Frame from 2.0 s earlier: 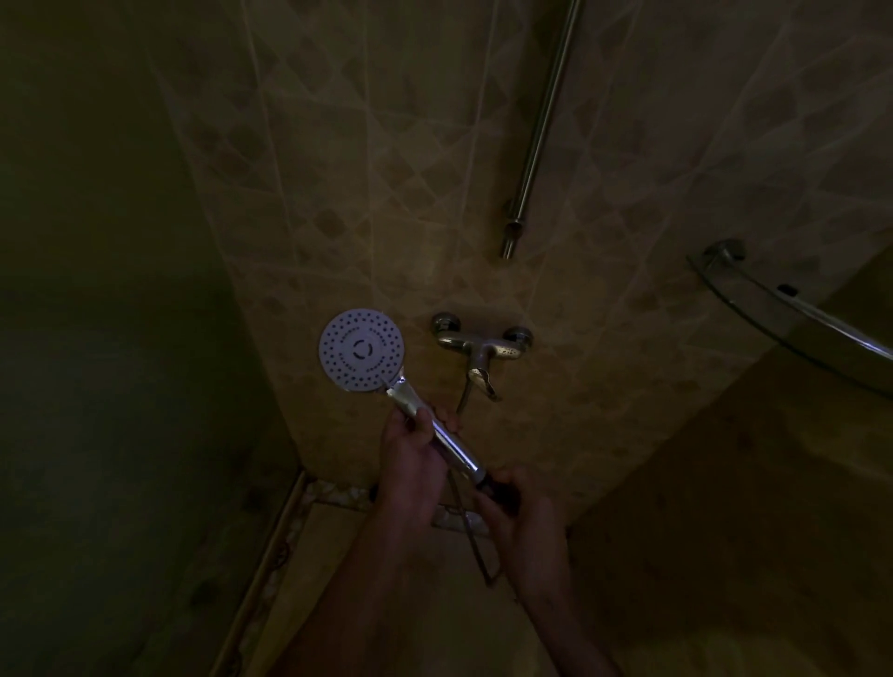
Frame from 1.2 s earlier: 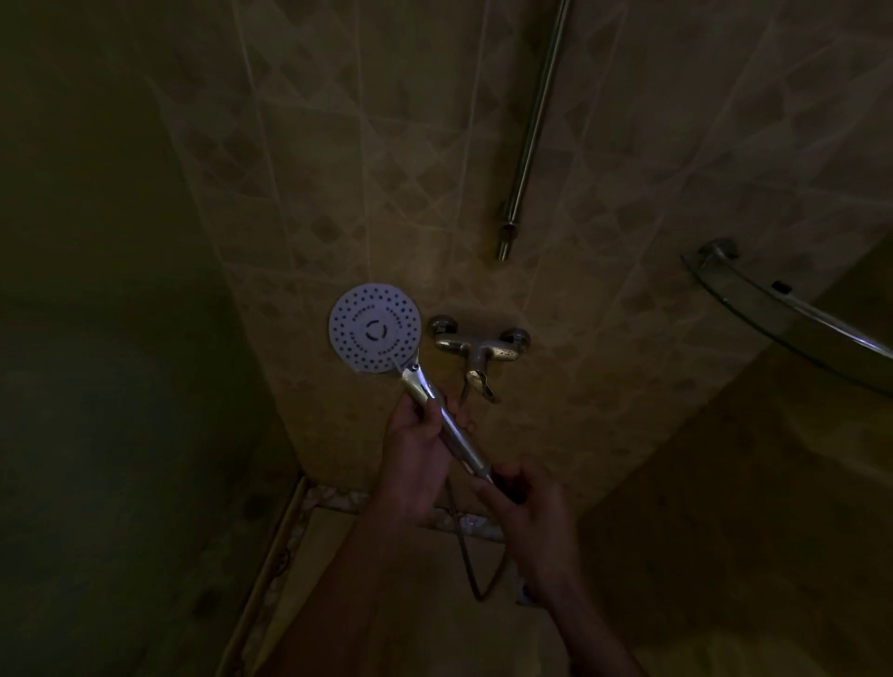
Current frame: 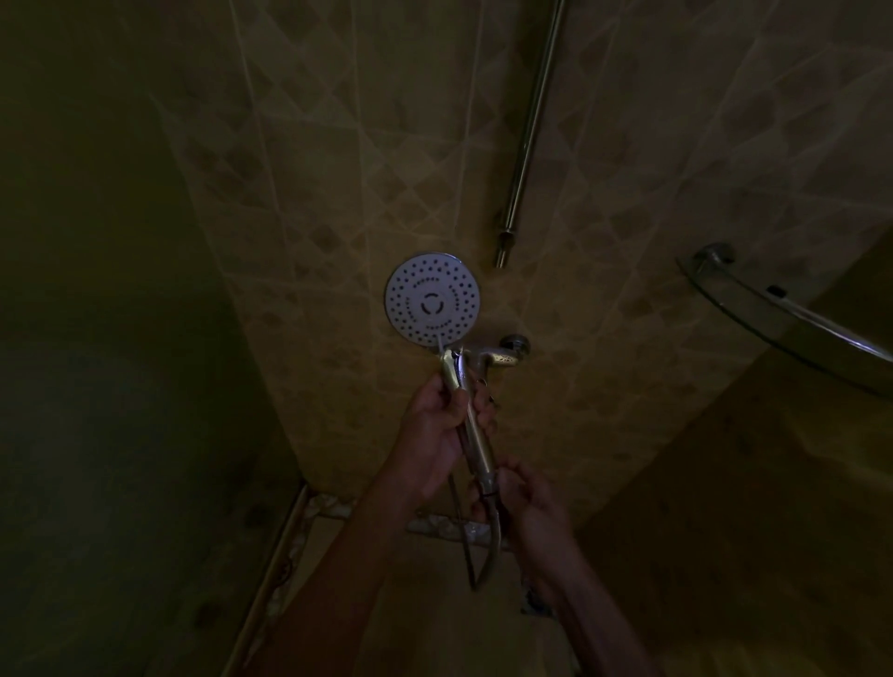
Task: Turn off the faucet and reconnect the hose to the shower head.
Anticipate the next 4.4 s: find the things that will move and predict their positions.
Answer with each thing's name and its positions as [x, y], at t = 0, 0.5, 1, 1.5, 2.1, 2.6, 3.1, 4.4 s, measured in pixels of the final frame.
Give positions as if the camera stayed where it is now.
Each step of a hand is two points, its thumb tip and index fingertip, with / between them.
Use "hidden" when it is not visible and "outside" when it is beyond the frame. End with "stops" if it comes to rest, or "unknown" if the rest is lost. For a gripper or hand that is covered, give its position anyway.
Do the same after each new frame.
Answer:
chrome handheld shower head: [448, 350] [443, 350] [442, 350] [436, 354] [435, 359] [432, 359] [434, 357] [443, 353]
flexible metal shower hose: [474, 585] [470, 600] [471, 596] [475, 602] [472, 604] [472, 612] [464, 589] [478, 581]
right hand: [497, 468]/[483, 467] [482, 471]/[471, 488] [478, 488]/[474, 486] [482, 489]/[484, 480] [479, 488]/[482, 484] [481, 489]/[487, 481] [482, 483]/[487, 473] [488, 480]/[478, 485]

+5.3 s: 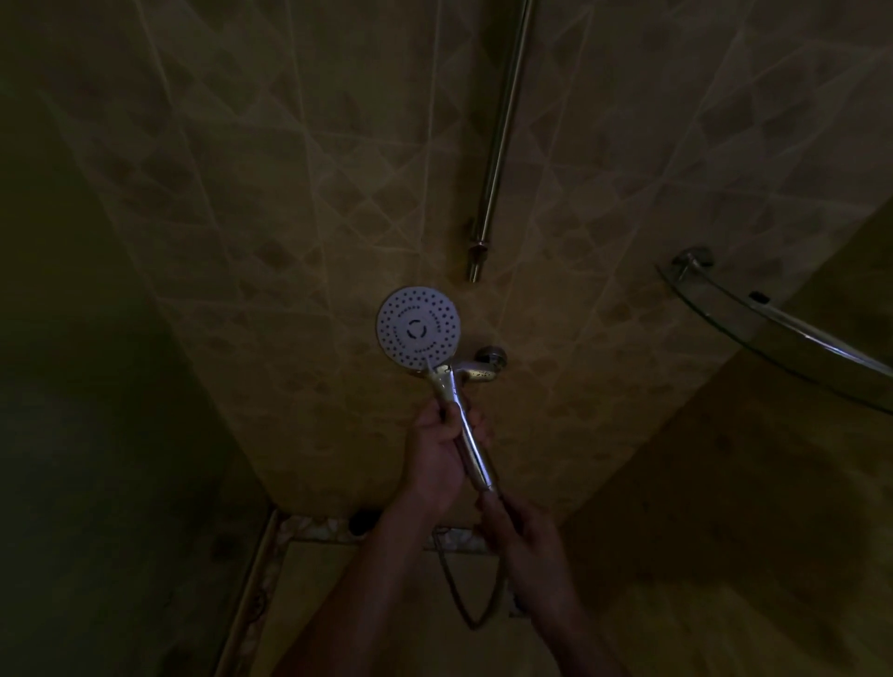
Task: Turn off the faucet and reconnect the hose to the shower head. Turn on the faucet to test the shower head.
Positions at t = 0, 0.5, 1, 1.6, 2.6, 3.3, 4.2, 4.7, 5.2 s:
chrome handheld shower head: [438, 371] [505, 393] [548, 440] [580, 453] [602, 490] [632, 507] [664, 515] stops
flexible metal shower hose: [474, 624] [470, 608] [480, 649] [509, 603] [529, 601] [532, 618] [554, 614] stops
left hand: [467, 413]/[466, 408] [504, 405]/[522, 426] [546, 456]/[574, 481] [469, 449]/[474, 456] [448, 393]/[472, 416] [449, 383]/[467, 408] [448, 383]/[464, 416] [449, 381]/[456, 416] [449, 383]/[463, 408]
right hand: [483, 495]/[476, 520] [538, 446]/[515, 439] [550, 456]/[520, 459] [578, 459]/[562, 475] [617, 489]/[581, 520] [643, 507]/[608, 533] [681, 515]/[651, 550] stops

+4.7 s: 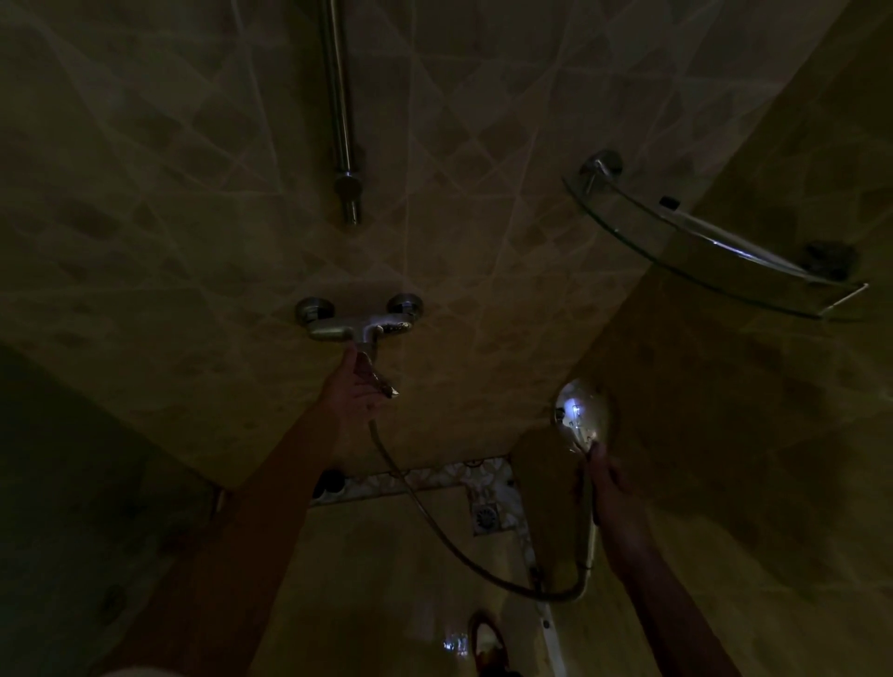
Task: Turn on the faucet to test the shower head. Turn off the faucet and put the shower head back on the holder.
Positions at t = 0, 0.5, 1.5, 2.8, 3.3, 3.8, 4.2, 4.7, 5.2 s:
chrome handheld shower head: [586, 447] [587, 450] [580, 440] [546, 407] [518, 349] [452, 262] [516, 96] outside hidden
flexible metal shower hose: [483, 572] [483, 572] [476, 566] [461, 581] [432, 602] [395, 506] [427, 387] [605, 114] outside
left hand: [355, 342]/[374, 376] [355, 344]/[375, 369] [357, 340]/[384, 362] [368, 401]/[380, 400] [467, 458]/[485, 440] [442, 407]/[452, 398] [490, 287]/[495, 266] outside outside
right hand: [600, 445]/[576, 481] [602, 446]/[574, 483] [595, 435]/[567, 465] [531, 424]/[526, 424] [493, 357]/[497, 371] [433, 263]/[425, 287] [504, 122]/[492, 133] outside unknown

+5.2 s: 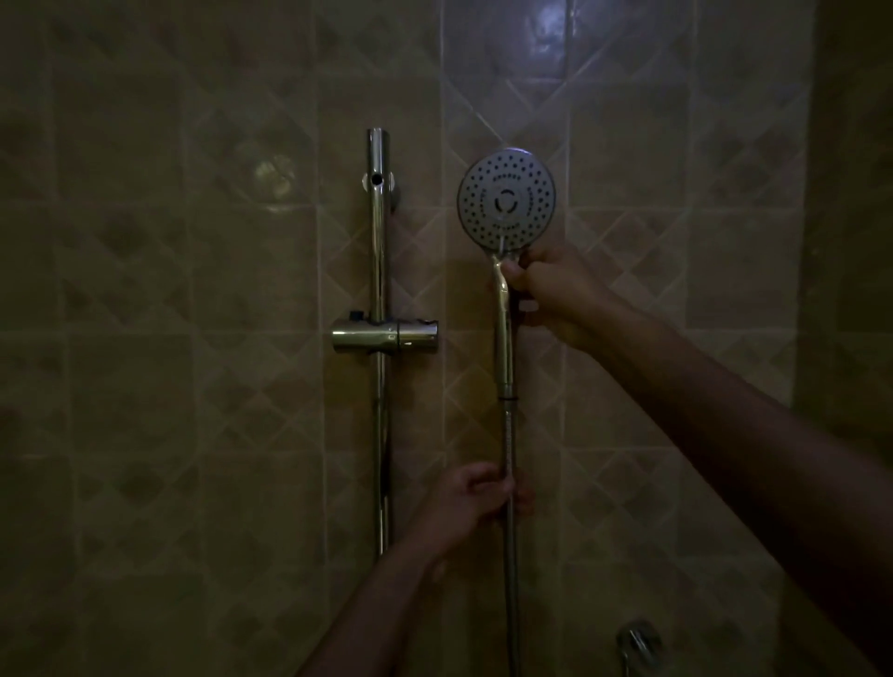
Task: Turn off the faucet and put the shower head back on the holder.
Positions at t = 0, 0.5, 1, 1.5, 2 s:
chrome handheld shower head: [504, 255] [448, 172] [434, 152] [424, 188] [428, 192]
flexible metal shower hose: [511, 544] [450, 483] [443, 488] [437, 522] [439, 532]
left hand: [514, 483]/[524, 476] [452, 404]/[463, 408] [428, 382]/[444, 390] [426, 420]/[439, 423] [420, 434]/[444, 439]
right hand: [503, 266]/[494, 266] [455, 193]/[449, 182] [437, 179]/[433, 164] [425, 199]/[418, 205] [451, 263]/[439, 272]

